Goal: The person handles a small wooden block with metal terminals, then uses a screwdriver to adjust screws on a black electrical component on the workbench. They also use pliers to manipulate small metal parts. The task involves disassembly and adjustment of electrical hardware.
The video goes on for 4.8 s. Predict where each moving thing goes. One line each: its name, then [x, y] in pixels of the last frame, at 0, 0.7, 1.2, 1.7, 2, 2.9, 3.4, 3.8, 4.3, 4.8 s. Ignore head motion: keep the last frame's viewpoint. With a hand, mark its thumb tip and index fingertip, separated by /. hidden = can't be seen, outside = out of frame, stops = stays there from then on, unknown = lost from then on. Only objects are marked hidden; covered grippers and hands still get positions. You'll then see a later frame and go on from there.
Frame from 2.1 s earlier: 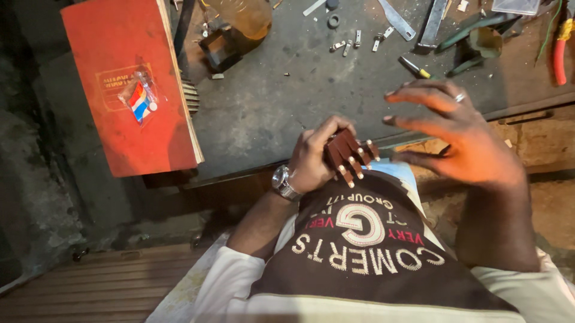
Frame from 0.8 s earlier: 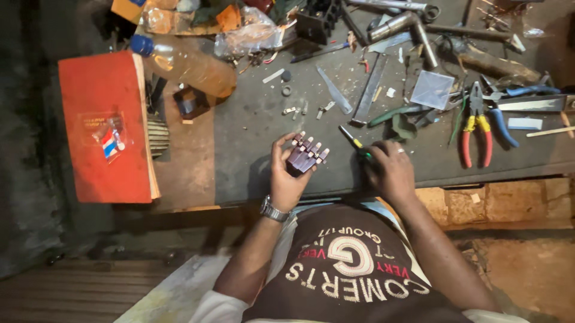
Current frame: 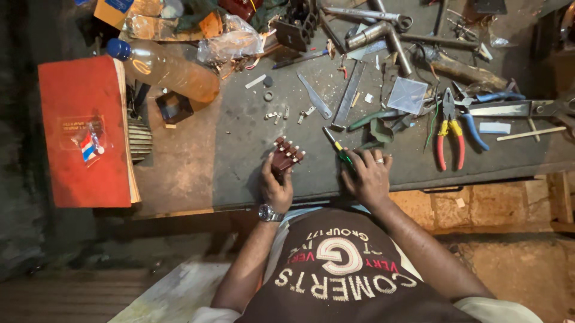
green-handled screwdriver: [342, 153] [343, 155] [345, 154] [342, 155] [343, 156] [358, 151] stops
right hand: [345, 170]/[347, 150] [343, 167]/[348, 148] [347, 165]/[351, 151] [345, 166]/[348, 152] [345, 168]/[350, 152] [407, 242]/[457, 262] [355, 167]/[361, 159] [356, 165]/[362, 157] [358, 163]/[364, 156] [361, 160]/[366, 155]

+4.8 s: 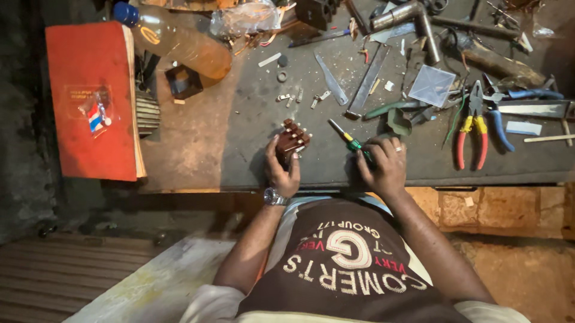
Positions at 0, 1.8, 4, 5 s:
left hand: [294, 151]/[274, 132] [280, 20]/[221, 2] outside [174, 168]/[176, 130]
right hand: [359, 153]/[364, 149] [360, 155]/[366, 150] [371, 148]/[375, 150] [368, 149]/[375, 152]

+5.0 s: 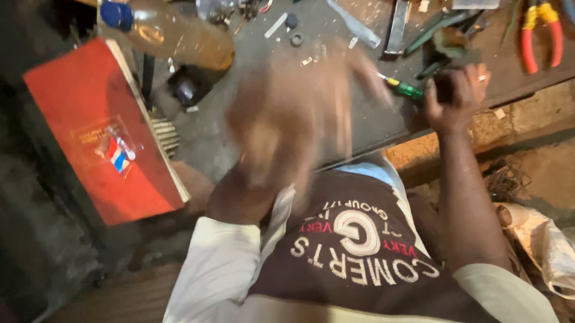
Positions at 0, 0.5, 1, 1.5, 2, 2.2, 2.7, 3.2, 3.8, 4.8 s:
green-handled screwdriver: [403, 89] [403, 89] [403, 89] [403, 89] [403, 89] [403, 89] [403, 89] [408, 85] [391, 118] [387, 143]
black ribbed electrical component: hidden outside [340, 46] [302, 134] [294, 134] [287, 141] [287, 130] [299, 123] [309, 117] [332, 127]
left hand: [340, 138]/[316, 95] outside [291, 45]/[331, 47] [272, 130]/[301, 126] [270, 138]/[273, 129] [265, 142]/[249, 125] [301, 148]/[274, 114] [301, 129]/[286, 105] [323, 129]/[288, 98] [348, 148]/[320, 99]
right hand: [430, 79]/[439, 80] [421, 74]/[435, 71] [423, 72]/[437, 73] [438, 72]/[443, 76] [435, 74]/[442, 76] [433, 72]/[442, 75] [431, 77]/[442, 75] [423, 83]/[436, 79] [401, 126]/[395, 107] [407, 152]/[386, 136]

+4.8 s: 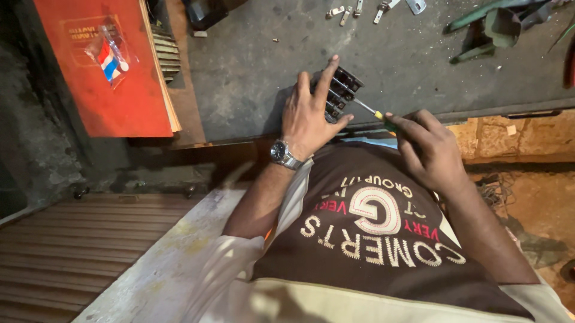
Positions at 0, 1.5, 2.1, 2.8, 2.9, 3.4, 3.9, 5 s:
green-handled screwdriver: [388, 123] [377, 116] [377, 114] [380, 116] [381, 115] [369, 102] [375, 108] [398, 114]
black ribbed electrical component: [338, 92] [334, 86] [338, 83] [344, 87] [345, 85] [330, 73] [333, 73] [340, 86]
left hand: [348, 119]/[333, 57] [342, 105]/[333, 50] [346, 99]/[334, 45] [352, 101]/[338, 48] [352, 103]/[339, 49] [342, 90]/[324, 37] [345, 92]/[325, 37] [344, 117]/[345, 47]
right hand: [405, 137]/[390, 115] [384, 134]/[373, 110] [381, 133]/[372, 105] [384, 136]/[375, 108] [385, 137]/[375, 109] [375, 120]/[363, 95] [378, 125]/[368, 100] [398, 124]/[398, 106]

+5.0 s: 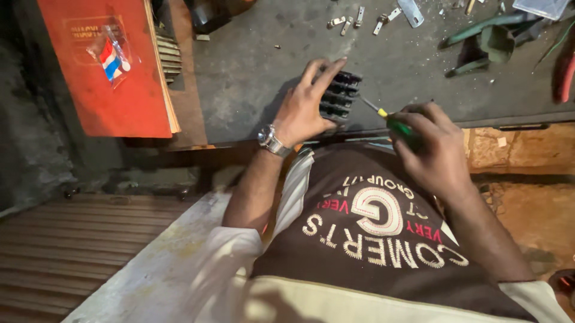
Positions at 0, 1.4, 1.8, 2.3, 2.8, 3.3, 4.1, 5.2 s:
green-handled screwdriver: [395, 125] [399, 119] [396, 120] [404, 114] [420, 106] [433, 104] [436, 102] [444, 99]
black ribbed electrical component: [338, 95] [333, 106] [335, 98] [343, 95] [366, 92] [374, 91] [373, 85] [359, 94]
left hand: [341, 125]/[345, 57] [344, 132]/[336, 72] [351, 126]/[326, 63] [361, 117]/[347, 63] [375, 113]/[379, 51] [379, 110]/[392, 46] [380, 113]/[382, 43] [365, 120]/[365, 58]
right hand: [394, 135]/[395, 117] [404, 129]/[425, 117] [403, 129]/[423, 115] [411, 124]/[432, 113] [429, 116]/[446, 111] [442, 112]/[459, 111] [444, 108]/[468, 103] [442, 110]/[475, 100]

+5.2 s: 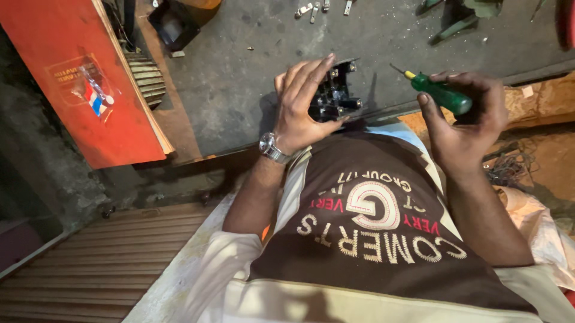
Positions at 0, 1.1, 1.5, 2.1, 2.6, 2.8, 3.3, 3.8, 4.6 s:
green-handled screwdriver: [422, 83] [424, 90] [425, 90] [427, 92] [411, 95] [383, 84] [397, 84] [407, 83] [419, 90]
black ribbed electrical component: [333, 92] [324, 87] [339, 92] [338, 86] [340, 86] [343, 85] [342, 87] [355, 86] [330, 91]
left hand: [346, 115]/[329, 56] [330, 112]/[314, 56] [344, 118]/[336, 68] [346, 113]/[336, 56] [347, 107]/[340, 54] [353, 105]/[341, 52] [350, 108]/[339, 54] [361, 112]/[355, 51] [339, 118]/[328, 58]
right hand: [423, 95]/[455, 81] [436, 96]/[464, 84] [442, 98]/[468, 88] [443, 99]/[471, 89] [428, 103]/[470, 93] [394, 90]/[411, 78] [408, 92]/[433, 81] [414, 90]/[454, 78] [428, 94]/[456, 75]

